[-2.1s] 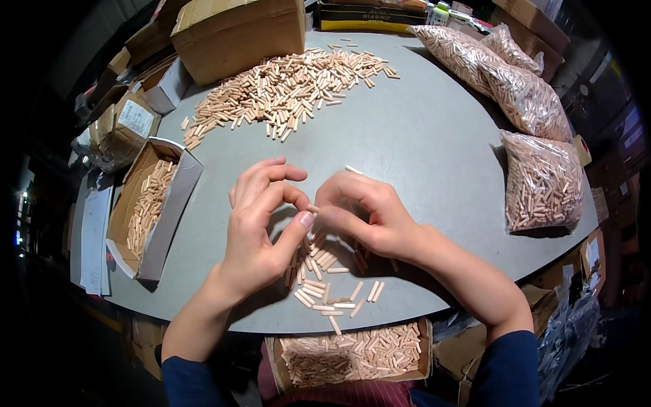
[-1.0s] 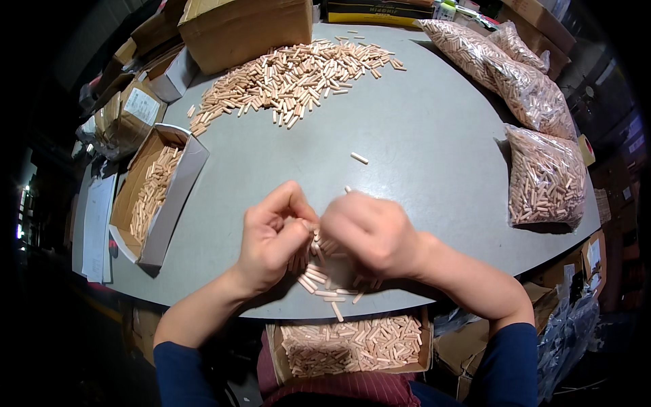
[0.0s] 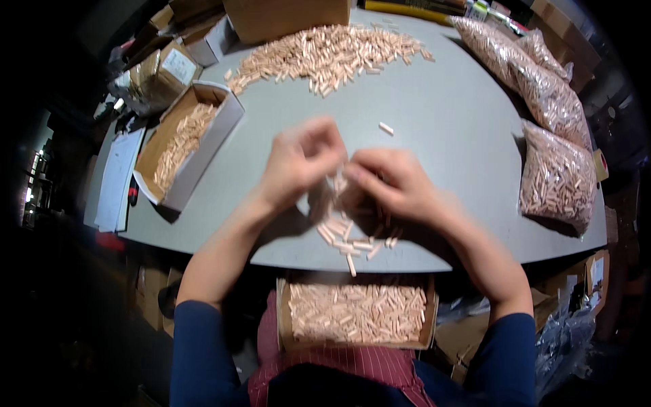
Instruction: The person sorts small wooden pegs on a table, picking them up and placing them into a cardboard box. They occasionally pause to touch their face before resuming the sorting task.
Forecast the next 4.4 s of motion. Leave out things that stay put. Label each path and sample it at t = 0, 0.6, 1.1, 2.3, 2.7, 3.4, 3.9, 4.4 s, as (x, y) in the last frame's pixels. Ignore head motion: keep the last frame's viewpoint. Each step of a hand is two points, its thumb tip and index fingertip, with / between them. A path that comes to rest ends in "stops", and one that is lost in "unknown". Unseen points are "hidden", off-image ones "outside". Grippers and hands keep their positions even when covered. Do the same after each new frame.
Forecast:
left hand: (341, 155)/(334, 159) (154, 162)/(158, 157) (321, 165)/(335, 155) (376, 277)/(403, 254) (370, 276)/(399, 251) (330, 306)/(346, 279) (369, 301)/(375, 290) (362, 296)/(363, 289)
right hand: (349, 176)/(355, 177) (343, 157)/(333, 149) (409, 88)/(382, 101) (386, 102)/(372, 123) (381, 109)/(369, 126) (376, 136)/(372, 124) (375, 118)/(364, 124) (363, 118)/(356, 125)

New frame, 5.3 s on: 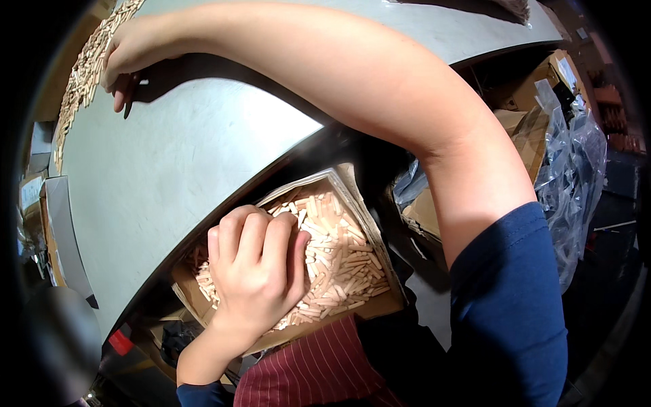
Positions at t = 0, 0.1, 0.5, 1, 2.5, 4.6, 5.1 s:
small wooden peg: hidden hidden hidden (217, 281) (245, 289) hidden hidden
left hand: (297, 233)/(288, 222) (290, 229)/(284, 223) (256, 238)/(256, 238) (217, 287)/(222, 296) (244, 295)/(243, 288) (45, 262)/(41, 251) (110, 40)/(106, 33)
right hand: (109, 89)/(114, 100) (109, 90)/(113, 102) (111, 79)/(114, 90) (105, 67)/(107, 79) (114, 56)/(114, 64) (136, 60)/(137, 70) (118, 61)/(122, 71)

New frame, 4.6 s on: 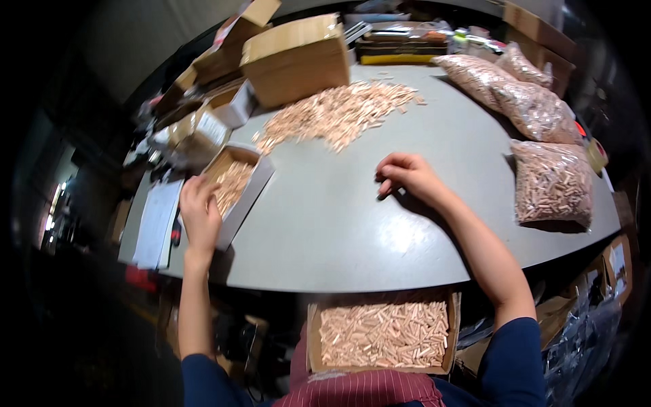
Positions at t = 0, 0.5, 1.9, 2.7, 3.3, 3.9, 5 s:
large bunch of wooden pegs: hidden (329, 114) (376, 190) (376, 190) (376, 190) (376, 190) (371, 201)
left hand: (215, 194)/(220, 185) (349, 113)/(343, 100) (397, 152)/(396, 149) (380, 154)/(371, 155) (374, 169)/(370, 162) (297, 133)/(294, 131) (371, 268)/(373, 222)
right hand: (384, 169)/(379, 173) (382, 165)/(375, 168) (437, 130)/(430, 129) (433, 131)/(425, 130) (426, 139)/(420, 137) stops

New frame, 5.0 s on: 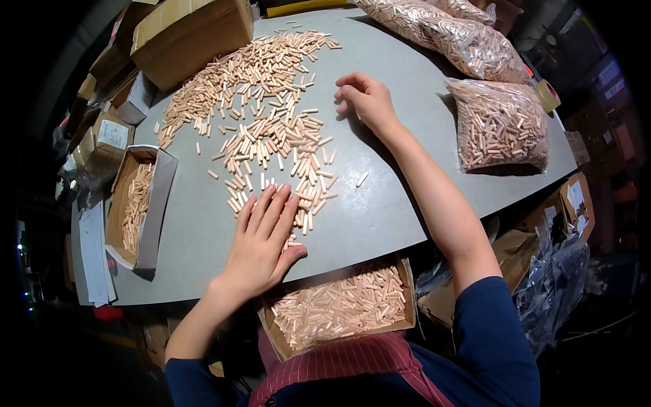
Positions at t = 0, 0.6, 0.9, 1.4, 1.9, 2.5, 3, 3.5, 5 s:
large bunch of wooden pegs: (283, 173) (271, 191) (269, 188) (270, 181) stops
left hand: (300, 247)/(290, 196) (277, 256)/(230, 213) (280, 253)/(233, 208) (290, 235)/(254, 184) (289, 238)/(278, 197) (256, 169)/(254, 164) (223, 155)/(219, 154) (216, 153)/(213, 152) (283, 272)/(264, 243)
right hand: (343, 89)/(336, 86) (341, 88)/(339, 80) (340, 89)/(338, 82) (336, 91)/(333, 84) (333, 93)/(330, 87) (330, 95)/(328, 88) (437, 381)/(393, 373) outside outside

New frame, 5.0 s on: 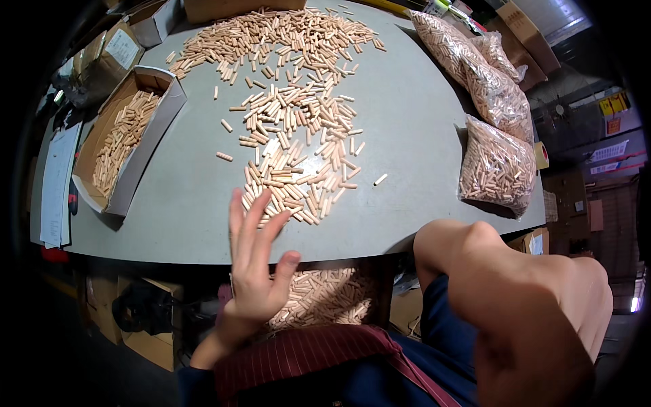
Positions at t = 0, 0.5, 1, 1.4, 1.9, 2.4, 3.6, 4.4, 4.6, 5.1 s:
left hand: (299, 250)/(283, 215) (248, 231)/(242, 206) (252, 229)/(244, 207) (254, 229)/(245, 208) (248, 234)/(245, 210) (228, 247)/(226, 214) (266, 257)/(240, 207) (311, 294)/(324, 253) (310, 293)/(326, 269) (317, 205)/(325, 200)
right hand: (552, 383)/(521, 395) (549, 390)/(519, 402) (549, 393)/(521, 404) (553, 395)/(524, 406) (600, 351)/(576, 370) (493, 358)/(483, 349) (468, 319)/(461, 304) (471, 304)/(481, 272) (459, 315)/(473, 288) (473, 403)/outside

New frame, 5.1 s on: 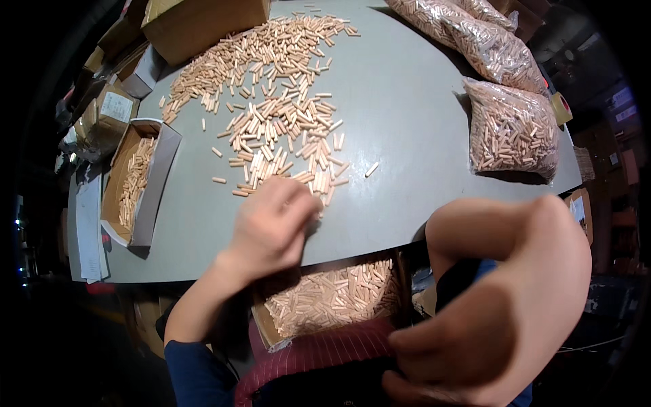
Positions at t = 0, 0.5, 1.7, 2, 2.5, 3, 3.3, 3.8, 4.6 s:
small wooden peg: hidden (239, 124) (218, 117) (219, 119) (217, 126) (226, 128) (216, 127) (211, 122) (206, 129)
left hand: (308, 207)/(313, 201) (218, 111)/(230, 110) (211, 122)/(218, 123) (216, 122)/(218, 129) (213, 130)/(211, 132) (221, 132)/(218, 140) (207, 130)/(212, 133) (195, 113)/(203, 126) (190, 121)/(206, 138)
right hand: outside (234, 137)/(252, 113) (222, 136)/(235, 128) (235, 134)/(239, 127) (240, 138)/(244, 136) (254, 141)/(246, 134) (215, 142)/(232, 145) (212, 139)/(228, 139) (210, 144)/(226, 134)

